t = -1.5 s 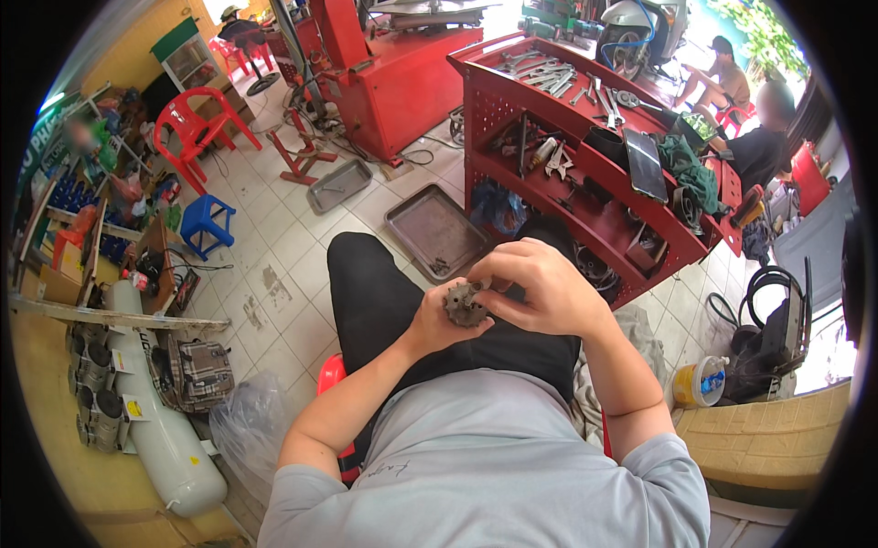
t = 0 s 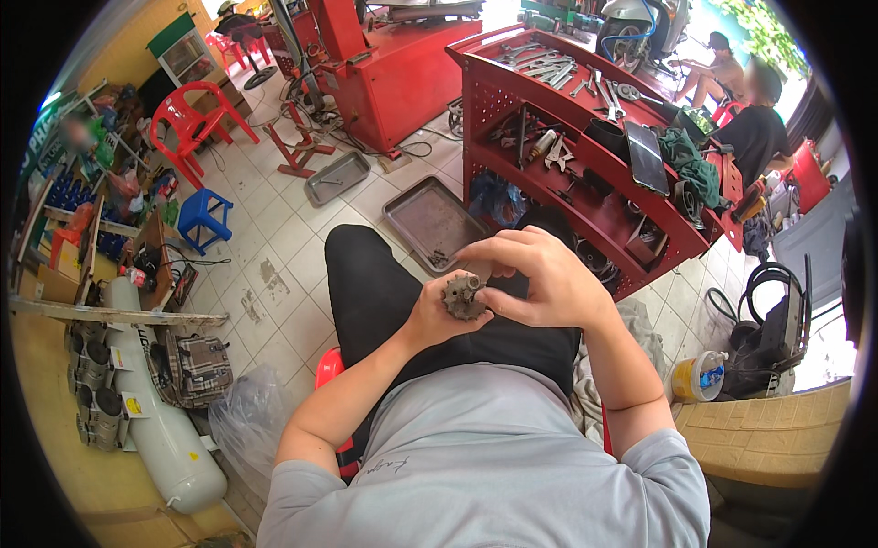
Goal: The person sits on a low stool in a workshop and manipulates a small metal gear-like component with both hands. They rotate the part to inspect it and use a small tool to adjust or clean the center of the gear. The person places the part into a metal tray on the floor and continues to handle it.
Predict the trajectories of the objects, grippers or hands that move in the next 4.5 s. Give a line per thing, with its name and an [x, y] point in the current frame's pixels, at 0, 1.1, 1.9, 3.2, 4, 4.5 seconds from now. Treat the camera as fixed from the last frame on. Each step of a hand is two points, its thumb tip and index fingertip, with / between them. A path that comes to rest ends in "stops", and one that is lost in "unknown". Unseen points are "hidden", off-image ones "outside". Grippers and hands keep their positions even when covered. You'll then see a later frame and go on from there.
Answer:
right hand: [484, 291]/[484, 273] [484, 295]/[485, 278] [481, 300]/[477, 277] [473, 309]/[482, 277] [480, 302]/[498, 280] [475, 299]/[483, 276]

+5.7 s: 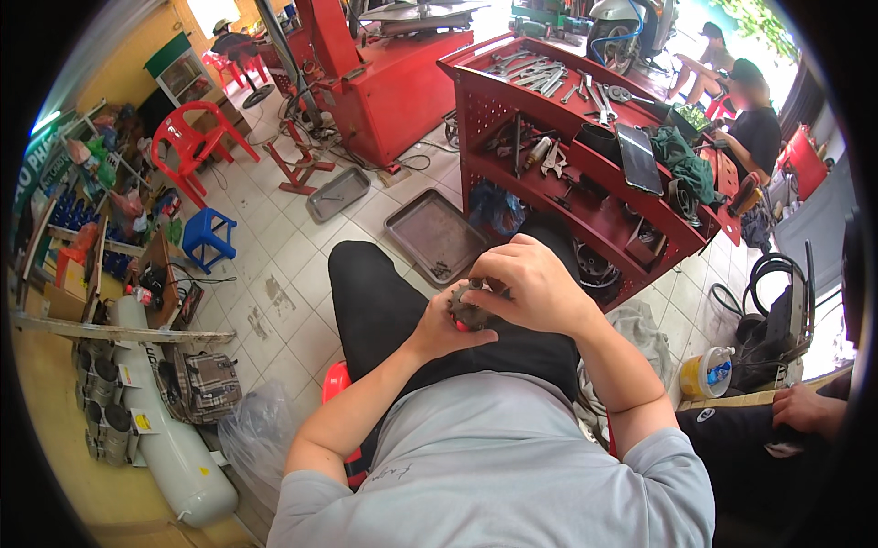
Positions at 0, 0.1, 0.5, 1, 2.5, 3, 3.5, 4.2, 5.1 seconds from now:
metal gear-like component: [471, 306] [472, 304] [474, 293] [478, 295] [478, 291] [480, 294] [475, 298] [485, 286] [479, 294]
left hand: [495, 337]/[487, 289] [493, 338]/[483, 277] [484, 324]/[471, 267] [471, 314]/[461, 269] [441, 288]/[439, 282] [469, 311]/[467, 263] [485, 324]/[474, 260] [449, 297]/[437, 285] [429, 297]/[419, 295]
right hand: [471, 298]/[483, 285] [473, 296]/[485, 283] [476, 291]/[493, 278] [479, 286]/[490, 271] [480, 282]/[489, 268] [479, 288]/[496, 275] [474, 300]/[480, 283] [482, 278]/[496, 262] [478, 287]/[488, 269]

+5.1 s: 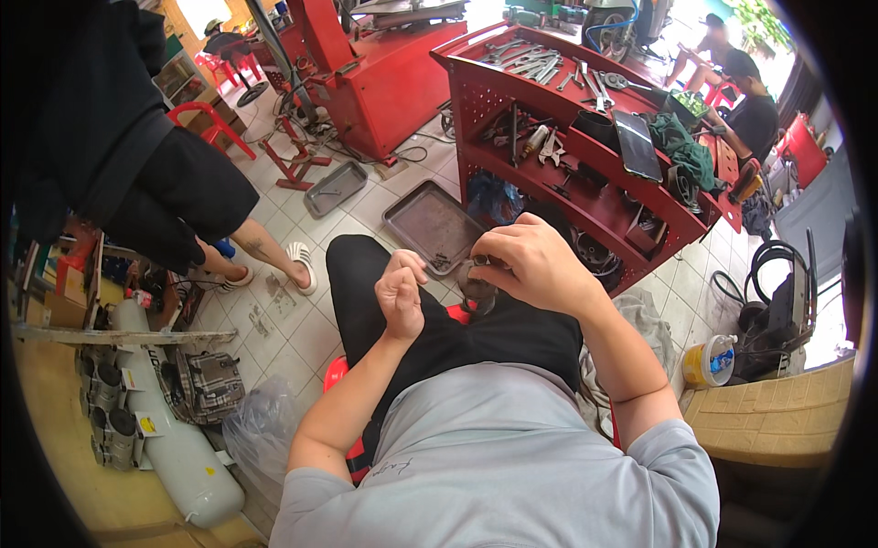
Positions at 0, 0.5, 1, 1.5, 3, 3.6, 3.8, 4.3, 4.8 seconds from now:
left hand: [428, 289]/[417, 287] [475, 309]/[462, 253] [430, 286]/[422, 287] [474, 304]/[461, 255] [467, 310]/[453, 263] [440, 287]/[428, 258] [457, 298]/[443, 246] [407, 293]/[423, 287] [453, 298]/[446, 248]
right hand: [477, 278]/[486, 259] [476, 287]/[478, 268] [476, 282]/[486, 263] [476, 286]/[484, 269] [453, 279]/[438, 275] [455, 269]/[450, 255] [455, 272]/[451, 260] [455, 270]/[450, 258] [457, 278]/[452, 262]

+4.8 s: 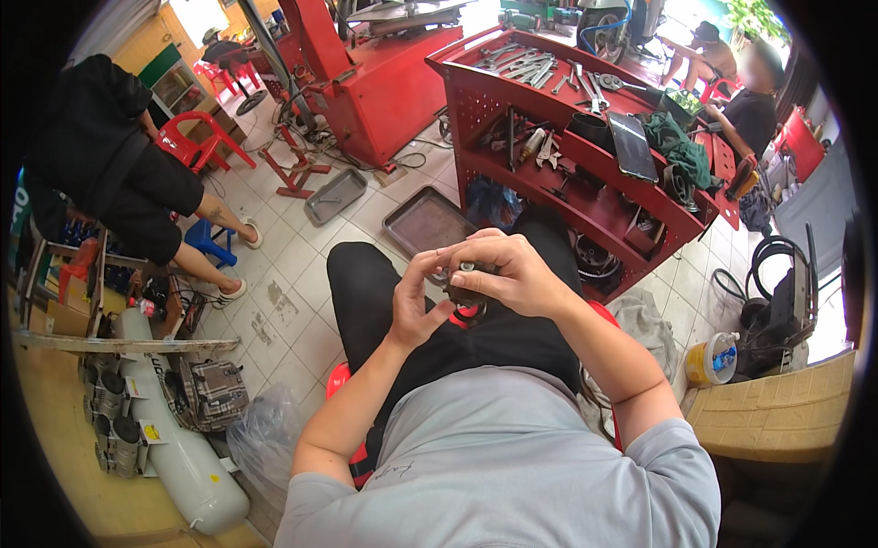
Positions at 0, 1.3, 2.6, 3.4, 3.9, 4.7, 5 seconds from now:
metal gear-like component: [465, 289] [469, 287] [446, 303] [462, 282] [465, 293] stops
left hand: [452, 303]/[444, 254] [422, 305]/[417, 299] [477, 315]/[457, 273] [502, 305]/[487, 244] [505, 314]/[487, 259] stops
right hand: [454, 283]/[449, 268] [457, 278]/[453, 264] [452, 303]/[434, 284] [477, 273]/[459, 248] [477, 284]/[460, 266] [474, 287]/[458, 249] [476, 283]/[454, 252]

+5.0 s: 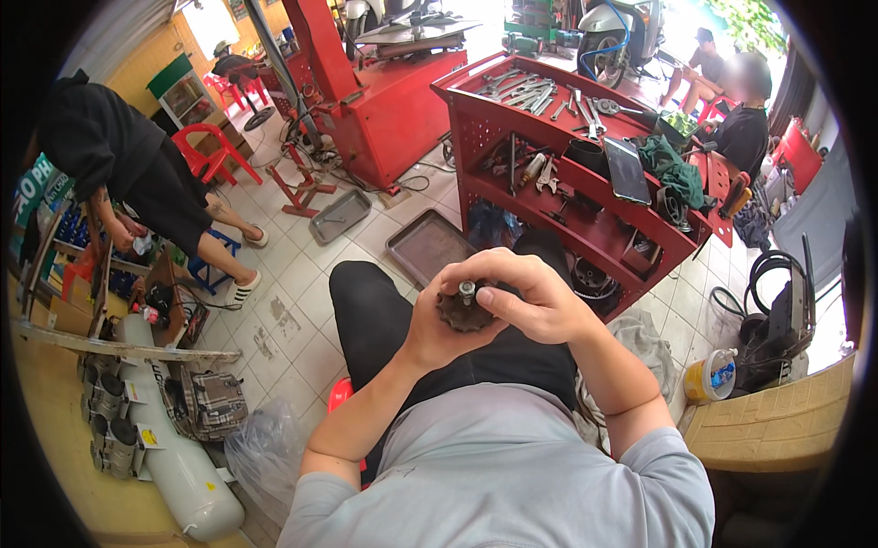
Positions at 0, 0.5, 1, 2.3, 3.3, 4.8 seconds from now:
right hand: [474, 301]/[455, 272] [473, 303]/[455, 279] [455, 294]/[438, 263] [481, 314]/[469, 292] [486, 313]/[468, 290] [483, 312]/[462, 284]

